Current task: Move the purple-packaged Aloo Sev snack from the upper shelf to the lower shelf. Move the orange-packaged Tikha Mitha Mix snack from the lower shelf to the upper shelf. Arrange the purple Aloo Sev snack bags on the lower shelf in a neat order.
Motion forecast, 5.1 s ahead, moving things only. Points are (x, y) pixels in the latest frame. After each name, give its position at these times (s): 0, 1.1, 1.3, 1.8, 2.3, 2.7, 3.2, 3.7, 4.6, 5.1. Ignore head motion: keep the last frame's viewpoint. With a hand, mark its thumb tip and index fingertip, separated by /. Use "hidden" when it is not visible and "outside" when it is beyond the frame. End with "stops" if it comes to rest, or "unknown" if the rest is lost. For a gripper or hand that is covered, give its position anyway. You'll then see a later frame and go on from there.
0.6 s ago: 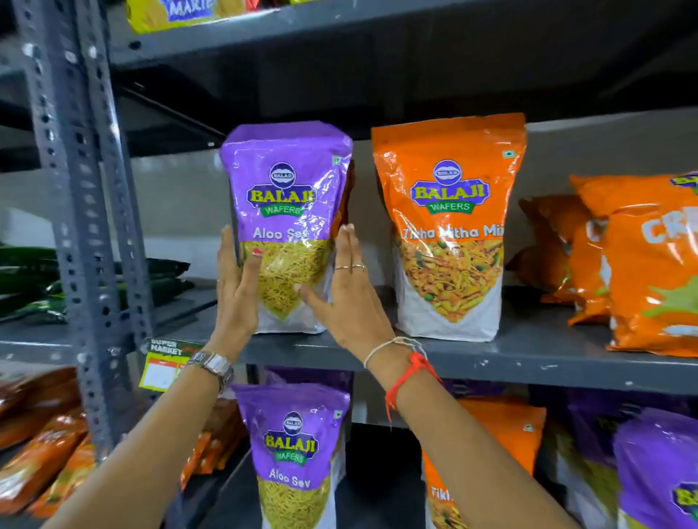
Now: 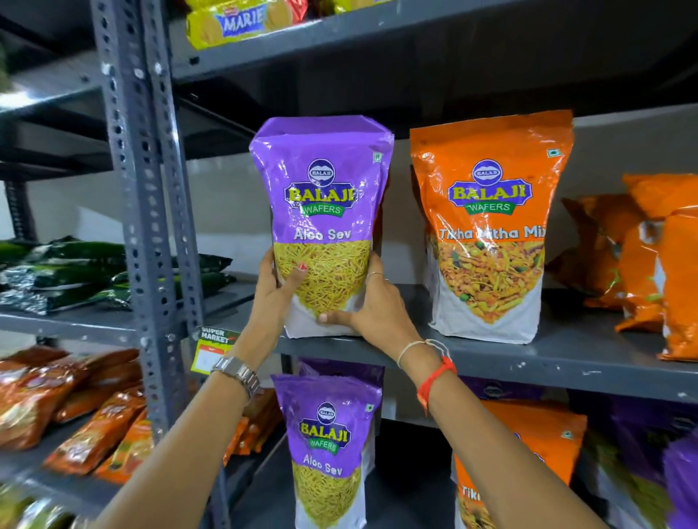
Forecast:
purple Aloo Sev bag: (323, 227) (367, 479) (377, 476) (387, 456) (375, 455) stops
orange Tikha Mitha Mix bag: (523, 464) (523, 464) (523, 464) (523, 464) (523, 464) (503, 475) (475, 476) (376, 349) (310, 232) (309, 231)
left hand: (308, 267)/(289, 249) outside outside outside/(362, 511) outside/(458, 507) outside/(464, 508) outside (355, 449)/(336, 400) (289, 285)/(288, 276) (275, 290)/(258, 274)
right hand: (315, 320)/(360, 251) outside/(408, 514) outside/(413, 510) outside/(428, 493) outside/(563, 527) outside outside (391, 477)/(423, 437) (306, 288)/(337, 281) (338, 304)/(370, 277)

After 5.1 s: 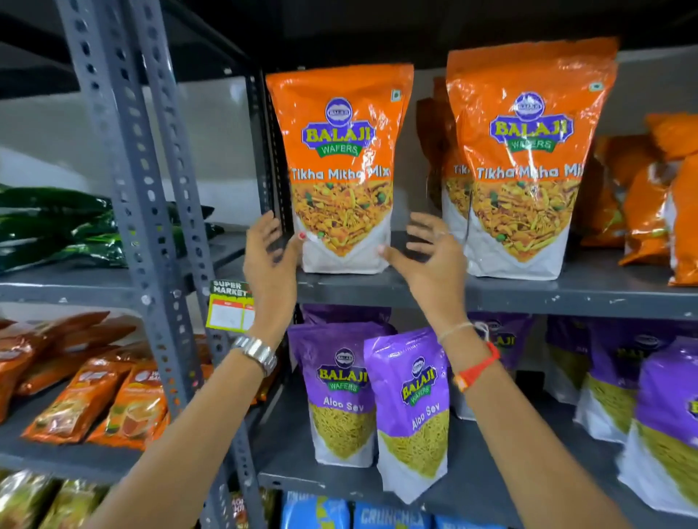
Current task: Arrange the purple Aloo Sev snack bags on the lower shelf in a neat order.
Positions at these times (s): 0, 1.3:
purple Aloo Sev bag: (411, 412) (477, 393)
left hand: (301, 237)/(275, 219) (454, 407)/(450, 416)
right hand: (377, 249)/(406, 220) (476, 426)/(497, 406)

